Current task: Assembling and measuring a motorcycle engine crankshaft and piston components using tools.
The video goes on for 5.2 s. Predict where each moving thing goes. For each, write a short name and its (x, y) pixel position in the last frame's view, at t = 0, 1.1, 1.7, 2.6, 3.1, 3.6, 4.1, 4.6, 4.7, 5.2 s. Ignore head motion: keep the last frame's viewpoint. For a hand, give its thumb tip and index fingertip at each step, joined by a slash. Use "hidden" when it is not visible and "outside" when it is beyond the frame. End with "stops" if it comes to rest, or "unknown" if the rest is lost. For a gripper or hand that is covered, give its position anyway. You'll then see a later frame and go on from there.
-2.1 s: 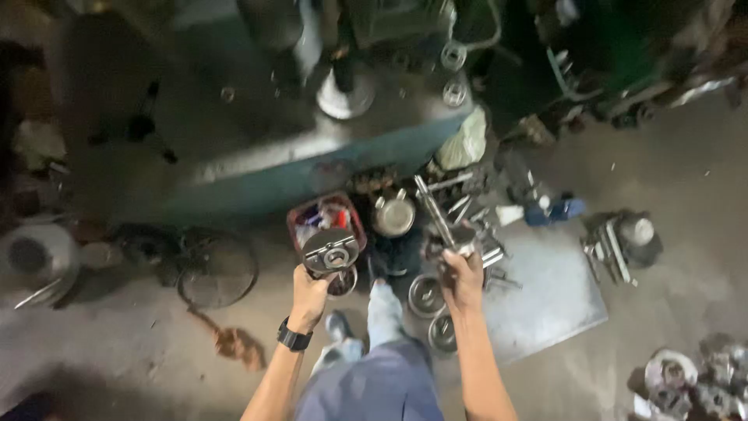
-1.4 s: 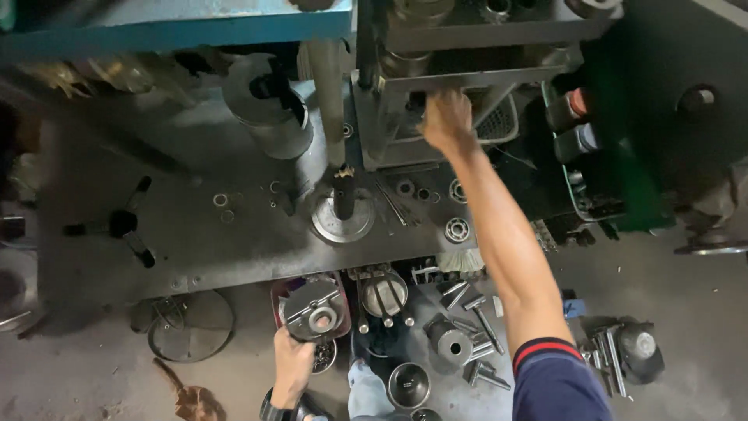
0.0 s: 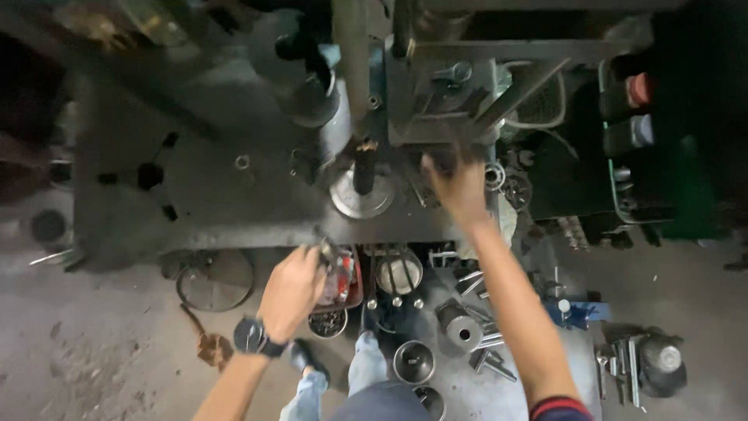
steel crankshaft with connecting rod: (442, 161) (467, 250) (449, 306) (480, 136) (475, 102) hidden hidden hidden hidden hidden
left hand: (321, 271)/(316, 251) (410, 134)/outside (460, 295)/(462, 273) outside (414, 10)/outside outside outside outside (382, 10)/outside (385, 12)/outside
right hand: (425, 157)/(448, 121) (508, 262)/(488, 226) (492, 286)/(454, 262) (515, 144)/(503, 118) (523, 59)/(509, 35) (510, 47)/(489, 22) (504, 65)/(485, 43) (512, 51)/(494, 30) (515, 46)/(498, 25) (430, 81)/(423, 58)

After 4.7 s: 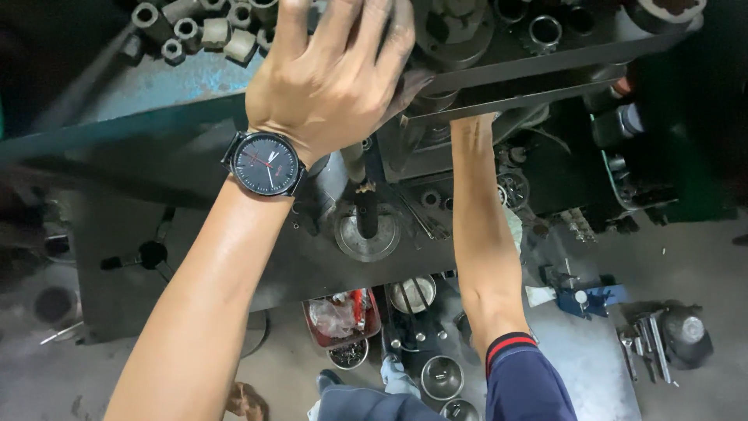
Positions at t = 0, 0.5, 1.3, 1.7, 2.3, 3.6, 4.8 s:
press control lever with shiny knob: (395, 340) (395, 340) (395, 340) (395, 340) hidden (415, 264) (421, 263)
left hand: (381, 78)/(380, 17) (384, 79)/(382, 1) (362, 74)/(354, 24) unknown
right hand: (489, 66)/(471, 51) (418, 103)/(410, 84) (427, 122)/(428, 112) (425, 267)/(426, 257) (442, 231)/(435, 224) (448, 213)/(451, 201) (458, 216)/(459, 211)

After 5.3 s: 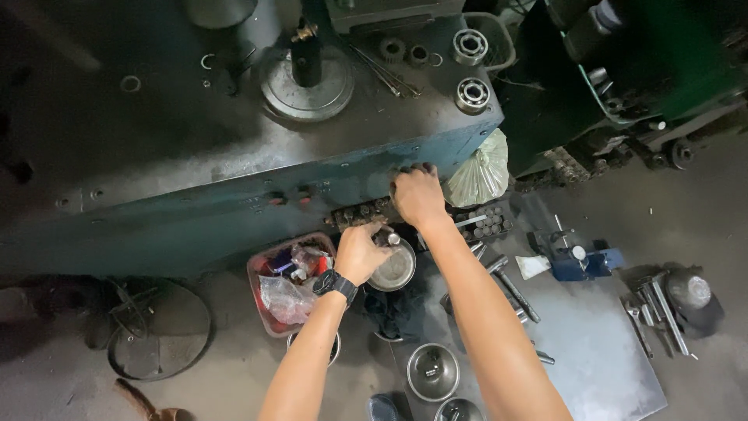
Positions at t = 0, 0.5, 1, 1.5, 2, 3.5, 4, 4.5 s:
right hand: (396, 186)/(400, 188) (391, 183)/(389, 163) (392, 184)/(392, 169) (392, 179)/(392, 167) (391, 181)/(392, 168) (404, 206)/(415, 203) (416, 254)/(421, 252) (412, 248)/(416, 249)

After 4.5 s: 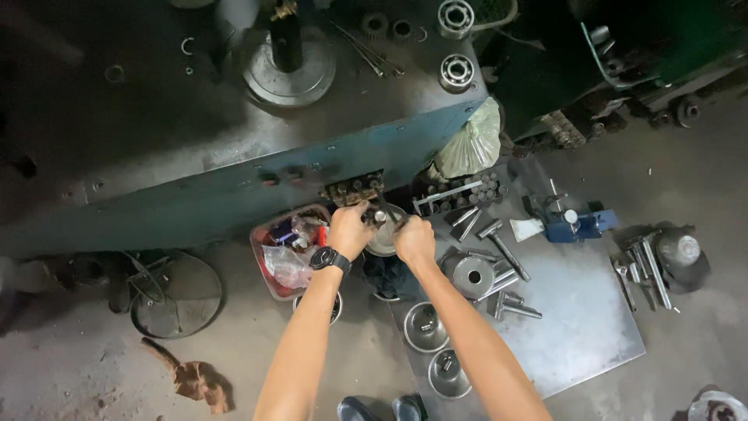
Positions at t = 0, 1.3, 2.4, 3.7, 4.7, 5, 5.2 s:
press control lever with shiny knob: (407, 229) (403, 230) (394, 245) (412, 260) (466, 295) stops
press control lever with shiny knob: (353, 222) (347, 220) (407, 311) stops
left hand: (376, 225)/(369, 203) (372, 227)/(365, 206) (244, 229)/(279, 211) (305, 199)/(306, 180) outside outside outside
right hand: (398, 225)/(402, 226) (391, 232)/(401, 230) (393, 246)/(393, 244) (403, 256)/(406, 252) (397, 39)/(399, 27) (390, 18)/(399, 0) outside

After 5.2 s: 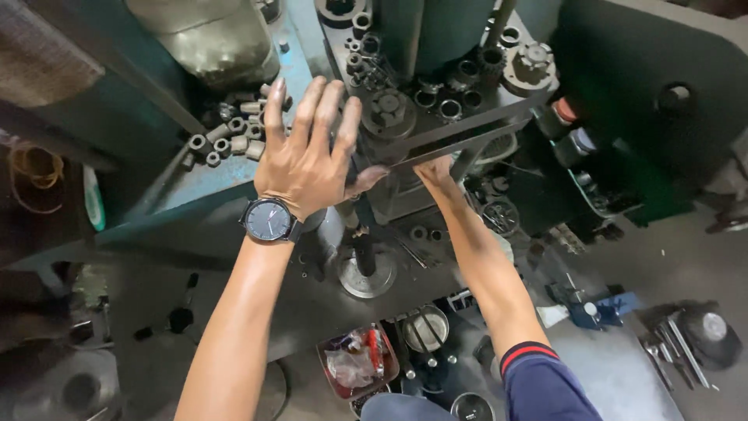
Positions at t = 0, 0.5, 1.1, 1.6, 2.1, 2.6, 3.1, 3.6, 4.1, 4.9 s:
steel crankshaft with connecting rod: hidden (480, 249) outside outside hidden hidden hidden hidden hidden outside
left hand: (384, 166)/(350, 99) (361, 160)/(334, 86) (419, 395)/(454, 375) outside outside unknown
right hand: (408, 137)/(414, 124) (496, 224)/(489, 235) outside outside outside unknown

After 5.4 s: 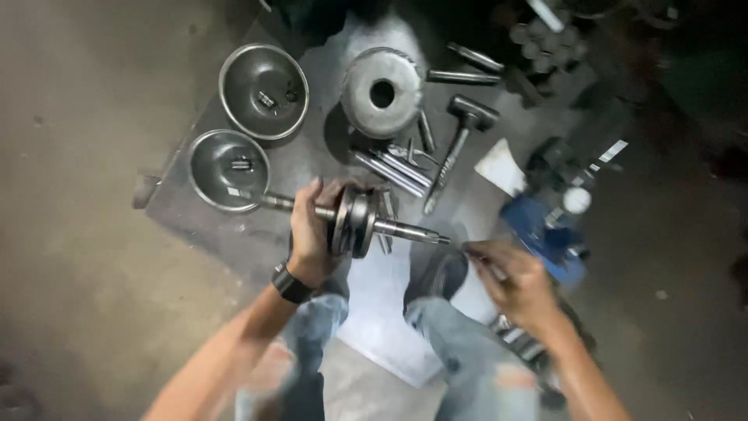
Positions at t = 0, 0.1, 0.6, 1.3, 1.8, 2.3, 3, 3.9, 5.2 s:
steel crankshaft with connecting rod: (353, 221) (351, 219) (371, 250) (428, 285) (407, 161) (394, 156) (402, 186) (389, 171) (389, 171)
steel driver sleeve: (427, 131) (427, 131) (427, 131) (427, 131) (427, 131) (427, 131) (427, 131) (409, 170) (398, 77)
left hand: (313, 179)/(361, 182) (312, 174)/(357, 181) (336, 207)/(368, 205) (393, 186)/(434, 209) (394, 153)/(384, 118) (395, 174)/(388, 123) (398, 184)/(380, 145) (380, 250)/(380, 236) (412, 132)/(403, 115)
right hand: (473, 262)/(468, 248) (465, 244)/(462, 231) (454, 243)/(444, 230) (442, 243)/(450, 240) (405, 140)/(413, 138) (398, 147)/(410, 146) (434, 169)/(437, 153) (412, 197)/(424, 192) (448, 186)/(464, 190)

